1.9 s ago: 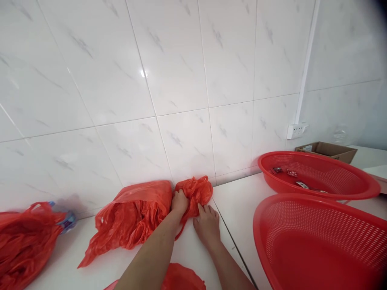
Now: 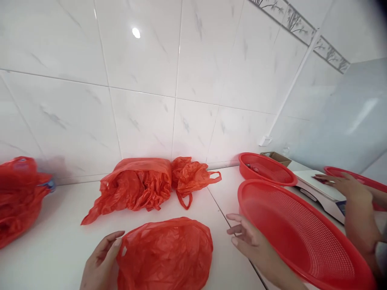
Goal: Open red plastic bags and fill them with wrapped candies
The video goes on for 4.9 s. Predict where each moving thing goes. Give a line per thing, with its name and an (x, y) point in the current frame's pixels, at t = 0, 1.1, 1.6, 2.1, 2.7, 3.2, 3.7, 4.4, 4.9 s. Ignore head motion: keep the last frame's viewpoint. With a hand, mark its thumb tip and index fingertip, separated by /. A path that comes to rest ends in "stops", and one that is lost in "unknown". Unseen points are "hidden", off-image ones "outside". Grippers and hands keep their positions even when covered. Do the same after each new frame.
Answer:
red plastic bag: (166, 255) (167, 253) (170, 256) (171, 257) (173, 258) (175, 261) (175, 261) (173, 262) (171, 260)
red plastic basket: (267, 170) hidden hidden (262, 165) (230, 165) (206, 186) (210, 179) (214, 187) (214, 187)
red plastic basket: (296, 234) (296, 234) (296, 234) (296, 234) (296, 234) (296, 234) (296, 234) (327, 241) (308, 224)
bunch of wrapped candies: (254, 168) (254, 168) hidden hidden (220, 169) (197, 190) (204, 183) (207, 189) (207, 189)
left hand: (122, 237)/(123, 233) (126, 236)/(125, 234) (128, 235)/(126, 234) (127, 236)/(126, 233) (126, 238)/(128, 236) (126, 240)/(130, 239) (128, 237)/(129, 235) (129, 238)/(129, 234) (131, 238)/(130, 235)

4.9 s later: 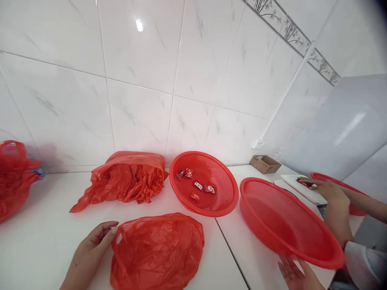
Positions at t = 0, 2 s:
red plastic basket: (204, 184) (260, 220)
red plastic basket: (287, 222) (262, 177)
bunch of wrapped candies: (197, 185) (242, 219)
left hand: (119, 226)/(118, 224) (125, 233)/(122, 224)
right hand: (289, 247)/(289, 247) (264, 262)/(262, 278)

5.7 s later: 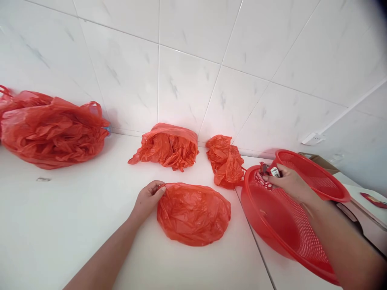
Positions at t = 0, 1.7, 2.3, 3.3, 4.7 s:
red plastic bag: (193, 213) (194, 214) (191, 216) (188, 202) (208, 199)
bunch of wrapped candies: hidden (190, 209) (190, 209) (189, 198) (191, 205)
left hand: (166, 188)/(166, 188) (166, 189)/(167, 188) (165, 189)/(167, 188) (137, 178)/(136, 172) (172, 222)/(166, 179)

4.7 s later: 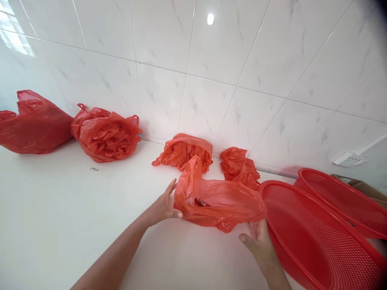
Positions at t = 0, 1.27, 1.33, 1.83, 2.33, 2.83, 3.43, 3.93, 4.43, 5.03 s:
red plastic bag: (218, 201) (204, 189) (204, 188) (197, 205) (192, 201) (197, 210) (196, 212) (196, 213) (199, 212) (195, 214)
left hand: (184, 214)/(182, 179) (180, 176)/(180, 171) (183, 178)/(184, 172) (182, 179)/(184, 178) (186, 179)/(186, 178) (198, 189)/(197, 179) (188, 187)/(190, 181) (190, 195)/(195, 190) (180, 198)/(186, 202) (166, 232)/(163, 198)
right hand: (240, 229)/(253, 199) (236, 190)/(232, 174) (232, 184)/(231, 172) (224, 180)/(220, 186) (198, 183)/(193, 178) (202, 181)/(204, 196) (207, 184)/(194, 183) (200, 193)/(196, 185) (214, 186)/(213, 184) (215, 185)/(214, 182)

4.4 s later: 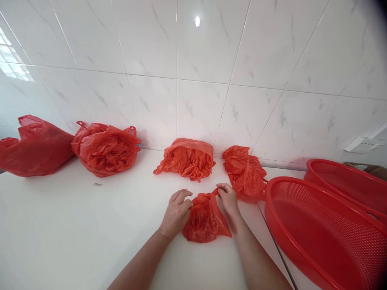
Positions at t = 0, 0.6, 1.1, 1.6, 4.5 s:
red plastic bag: (206, 219) (201, 223) (176, 226) (68, 217) (68, 217)
red plastic bag: (249, 180) (249, 180) (249, 180) (249, 180) (204, 203)
left hand: (184, 207)/(190, 210) (172, 244)/(166, 209) (174, 211)/(179, 215) unknown
right hand: (219, 190)/(217, 187) (220, 188)/(218, 185) (217, 190)/(213, 190) (227, 188)/(226, 180) (192, 224)/(189, 209)

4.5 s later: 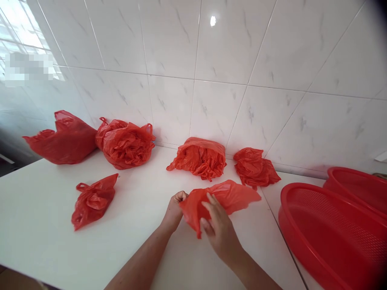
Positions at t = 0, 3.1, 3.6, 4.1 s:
red plastic bag: (216, 201) (218, 232) (220, 237) (218, 211)
right hand: (206, 220)/(203, 205) (236, 238)/(234, 238) (230, 233)/(216, 214) unknown

